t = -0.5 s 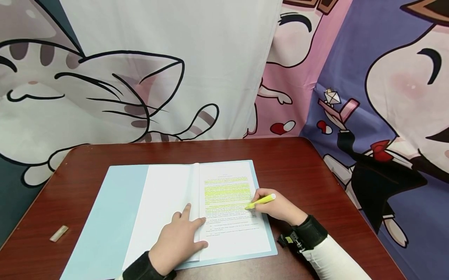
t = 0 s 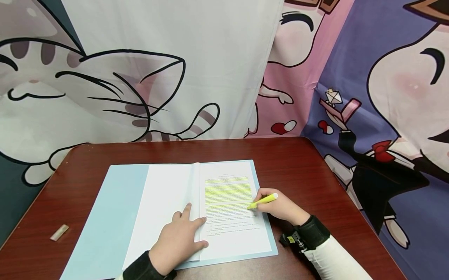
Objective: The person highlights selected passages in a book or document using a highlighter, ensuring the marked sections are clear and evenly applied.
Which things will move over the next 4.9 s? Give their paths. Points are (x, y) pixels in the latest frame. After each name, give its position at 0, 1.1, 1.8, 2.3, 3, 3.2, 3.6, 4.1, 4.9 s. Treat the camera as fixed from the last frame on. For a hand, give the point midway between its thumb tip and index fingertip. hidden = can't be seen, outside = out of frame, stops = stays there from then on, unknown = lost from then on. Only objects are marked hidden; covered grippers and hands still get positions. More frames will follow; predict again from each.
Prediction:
yellow highlighter: (263, 201) (268, 200) (270, 199) (269, 197) (241, 205) (231, 208) (223, 209) stops
right hand: (252, 207) (257, 205) (258, 204) (256, 200) (228, 207) (219, 209) (211, 211) (209, 211) (208, 214)

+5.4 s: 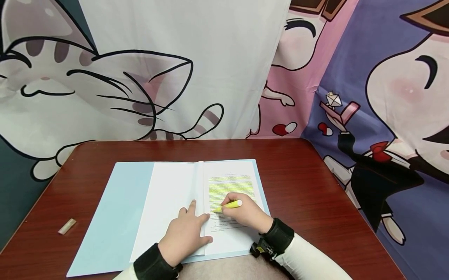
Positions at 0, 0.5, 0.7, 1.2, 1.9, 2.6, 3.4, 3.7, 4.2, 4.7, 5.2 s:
yellow highlighter: (229, 207) (231, 206) (233, 206) (237, 205) (241, 205) (245, 204) (251, 204) (253, 204) (256, 204) (259, 204) (263, 203)
right hand: (217, 210) (220, 210) (221, 210) (225, 210) (230, 209) (234, 209) (241, 208) (243, 208) (246, 208) (248, 207) (252, 207)

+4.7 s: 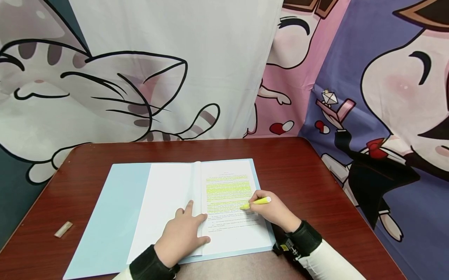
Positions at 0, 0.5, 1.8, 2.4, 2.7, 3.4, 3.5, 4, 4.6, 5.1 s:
yellow highlighter: (256, 203) (260, 203) (268, 202) (271, 202) (272, 202) (262, 205) (257, 206) (242, 210) (227, 210) (228, 211)
right hand: (245, 207) (249, 207) (257, 206) (261, 205) (261, 205) (249, 207) (245, 208) (230, 212) (215, 213) (215, 214)

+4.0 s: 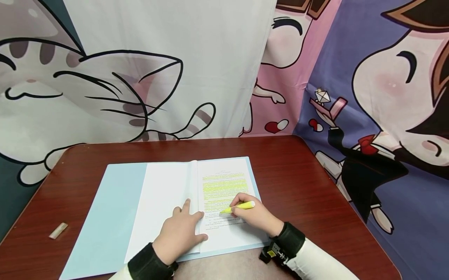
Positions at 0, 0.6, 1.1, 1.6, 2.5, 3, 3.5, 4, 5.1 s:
yellow highlighter: (239, 208) (224, 208) (225, 208) (225, 209) (229, 208) (232, 208) (234, 207) (237, 206) (245, 206)
right hand: (227, 210) (212, 211) (212, 212) (213, 214) (218, 214) (221, 213) (223, 212) (227, 212) (234, 211)

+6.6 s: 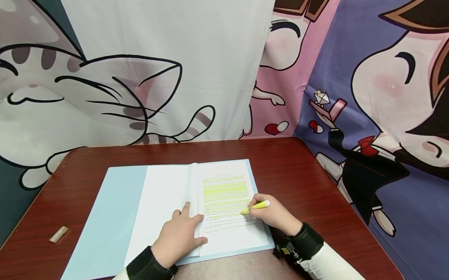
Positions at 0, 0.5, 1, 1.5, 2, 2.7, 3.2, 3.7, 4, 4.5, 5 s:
yellow highlighter: (256, 208) (260, 207) (263, 207) (266, 206) (269, 206) (256, 206) (225, 210) (219, 211) (219, 213) (220, 214) (222, 213)
right hand: (245, 211) (249, 211) (253, 211) (256, 211) (258, 210) (243, 208) (213, 213) (207, 215) (207, 217) (209, 219) (212, 218)

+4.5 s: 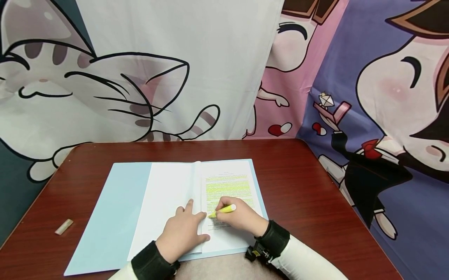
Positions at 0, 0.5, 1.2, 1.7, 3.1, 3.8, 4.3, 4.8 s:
yellow highlighter: (223, 212) (225, 211) (232, 210) (236, 209) (246, 209) (251, 208) (255, 208) (259, 208)
right hand: (213, 216) (215, 216) (221, 215) (226, 215) (236, 213) (241, 212) (245, 213) (248, 212)

